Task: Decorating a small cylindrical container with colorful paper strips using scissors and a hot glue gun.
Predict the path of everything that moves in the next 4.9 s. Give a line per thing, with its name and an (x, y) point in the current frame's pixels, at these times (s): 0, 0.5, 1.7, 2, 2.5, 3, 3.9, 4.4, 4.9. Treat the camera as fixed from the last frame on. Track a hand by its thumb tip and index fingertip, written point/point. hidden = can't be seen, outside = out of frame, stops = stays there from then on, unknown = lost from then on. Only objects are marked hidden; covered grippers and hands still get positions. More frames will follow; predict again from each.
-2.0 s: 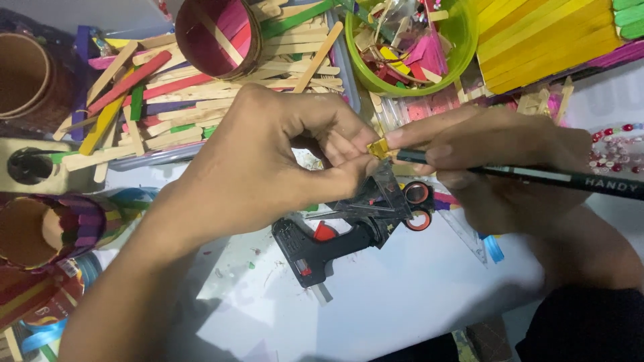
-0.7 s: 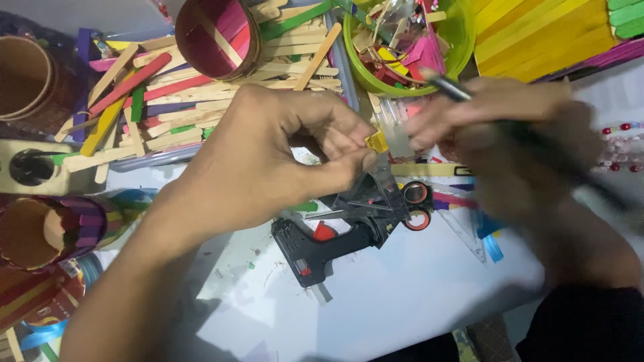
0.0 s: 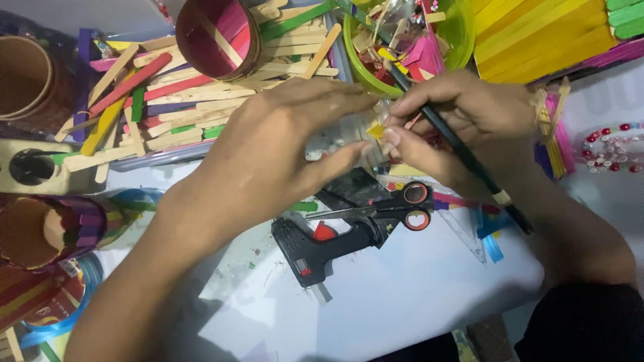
small yellow craft piece: (376, 131) (367, 128) (362, 138) (376, 143) (366, 110) (371, 82) (379, 92) (381, 96) (380, 97)
dark pencil: (458, 147) (388, 171) (384, 167) (354, 148) stops
black and red scissors: (374, 209) (374, 209) (374, 209) (371, 213) (441, 195) (394, 139) (386, 138) (387, 140) (386, 144)
left hand: (360, 146)/(373, 99) (358, 127)/(351, 142) (356, 145)/(354, 148) (362, 143)/(370, 127) (359, 114)/(355, 106) (358, 89)/(349, 70) (370, 100)/(365, 80) (371, 105)/(366, 86) (369, 106)/(364, 90)
right hand: (381, 134)/(396, 105) (393, 146)/(365, 149) (414, 177)/(402, 174) (409, 214)/(383, 205) (507, 220)/(468, 171) (403, 216)/(402, 138) (389, 217)/(385, 142) (390, 220)/(381, 145) (382, 215)/(367, 167)

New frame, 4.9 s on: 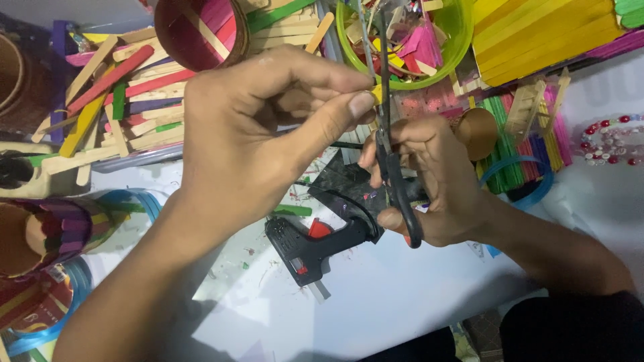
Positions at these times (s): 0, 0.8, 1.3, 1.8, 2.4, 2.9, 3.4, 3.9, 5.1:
small yellow craft piece: (377, 94) (380, 97) (380, 97) (380, 99) (376, 102) (364, 90) (365, 106) (378, 157) (351, 102)
black and red scissors: (384, 143) (384, 145) (384, 143) (384, 145) (383, 144) (422, 106) (368, 188) stops
left hand: (366, 102)/(361, 85) (368, 104)/(364, 85) (371, 103)/(366, 86) (369, 107)/(365, 89) (370, 106)/(329, 90) (353, 89)/(347, 71) (357, 104)/(358, 79) (370, 153)/(370, 126) (320, 76)/(318, 34)
right hand: (380, 214)/(364, 165) (385, 220)/(388, 144) (374, 215)/(364, 171) (374, 217)/(364, 172) (362, 216)/(368, 179) (400, 173)/(409, 116) (420, 187)/(403, 187) (408, 151)/(401, 126) (348, 105)/(359, 110)

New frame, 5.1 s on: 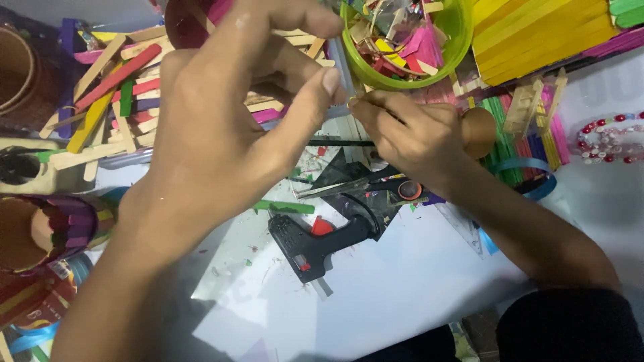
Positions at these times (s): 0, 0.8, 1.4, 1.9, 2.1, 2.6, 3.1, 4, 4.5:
black hot glue gun: (312, 242) (309, 245) (422, 219) (454, 186) (443, 171) (416, 186) (422, 187) (409, 187) (409, 188)
red paper coffee cup with yellow and purple strips: (196, 22) (227, 33) (302, 108) (328, 153) (334, 162) (299, 150) (301, 142) stops
left hand: (326, 71)/(326, 29) (208, 33)/(214, 30) (296, 122)/(287, 122) (315, 150)/(310, 147) (338, 176)/(335, 146) (311, 159)/(304, 147) (311, 159)/(295, 144) stops
right hand: (350, 103)/(361, 108) (329, 263)/(310, 218) (440, 171)/(388, 224) (431, 212)/(400, 190) (428, 198)/(392, 182) (425, 206)/(413, 150) (427, 204)/(428, 158) (415, 208)/(414, 157) (416, 209)/(415, 165)

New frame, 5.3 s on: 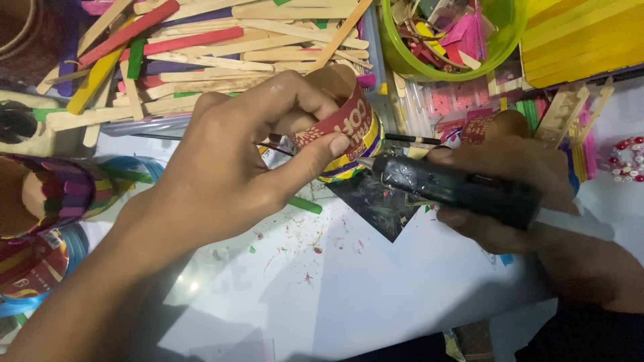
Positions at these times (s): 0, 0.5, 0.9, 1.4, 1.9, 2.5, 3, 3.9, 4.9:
black hot glue gun: (453, 189) (452, 185) (448, 188) (449, 183) (447, 181) (449, 180) (450, 181) (465, 176) (334, 234)
red paper coffee cup with yellow and purple strips: (339, 124) (339, 124) (340, 125) (339, 123) (339, 125) (337, 123) (335, 121) (284, 51) (323, 104)
left hand: (341, 145)/(326, 126) (345, 146)/(326, 128) (342, 146)/(326, 128) (343, 146)/(326, 125) (343, 146)/(327, 127) (340, 144)/(324, 125) (339, 142)/(323, 121) (269, 46)/(244, 46) (319, 113)/(309, 113)
right hand: (443, 207)/(448, 155) (439, 206)/(444, 156) (437, 208)/(441, 159) (440, 201)/(444, 155) (440, 199)/(445, 155) (436, 201)/(442, 152) (437, 198)/(448, 153) (449, 205)/(477, 151) (387, 103)/(389, 85)

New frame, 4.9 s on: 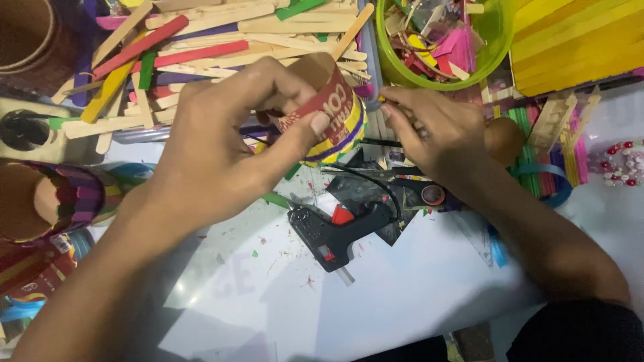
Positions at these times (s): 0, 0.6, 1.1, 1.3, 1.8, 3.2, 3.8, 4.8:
small yellow craft piece: (381, 99) (408, 158) (384, 151) (376, 156) (373, 154) (372, 152) (367, 160) (366, 146)
red paper coffee cup with yellow and purple strips: (324, 111) (347, 113) (357, 118) (356, 118) (355, 116) (354, 122) (352, 127) (348, 117)
left hand: (320, 119)/(310, 119) (338, 137)/(316, 126) (346, 148)/(324, 136) (347, 148)/(326, 136) (348, 148)/(327, 136) (351, 146)/(335, 137) (352, 150)/(341, 143) (344, 136)/(328, 131)
right hand: (385, 110)/(387, 93) (416, 158)/(420, 149) (395, 152)/(397, 140) (389, 155)/(391, 147) (385, 150)/(394, 145) (378, 150)/(394, 146) (378, 152)/(384, 148) (375, 153)/(375, 158)

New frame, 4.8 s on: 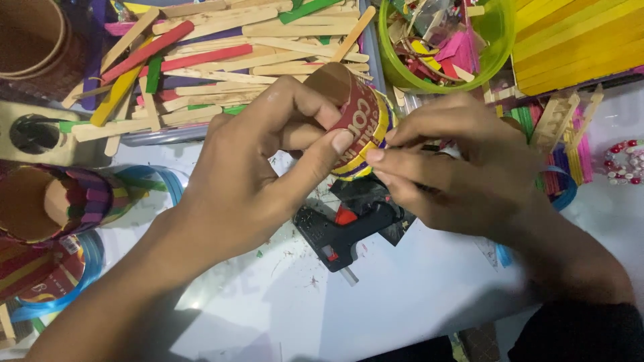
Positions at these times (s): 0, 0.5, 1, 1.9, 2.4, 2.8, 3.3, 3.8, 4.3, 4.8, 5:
small yellow craft piece: (367, 149) (365, 147) (364, 147) (368, 153) (374, 170) (365, 175) (361, 165) (335, 134) hidden hidden hidden
red paper coffee cup with yellow and purple strips: (349, 121) (347, 118) (347, 115) (347, 124) (351, 137) (353, 138) (343, 132) (314, 110) (268, 44) (260, 46) (255, 45)
left hand: (345, 140)/(329, 134) (342, 138)/(333, 131) (343, 136)/(329, 137) (352, 160)/(320, 147) (357, 177)/(327, 159) (344, 161)/(340, 145) (343, 154)/(340, 138) (317, 125)/(310, 102) (266, 87)/(270, 63) (273, 86)/(258, 62) (268, 86)/(261, 46)
right hand: (376, 156)/(376, 161) (383, 166)/(374, 160) (374, 153)/(367, 153) (363, 178)/(370, 169) (388, 194)/(371, 186) (398, 175)/(365, 182) (371, 176)/(359, 182) (628, 144)/(593, 138) (471, 53)/(463, 39) (437, 57)/(446, 52) (431, 57)/(436, 40)

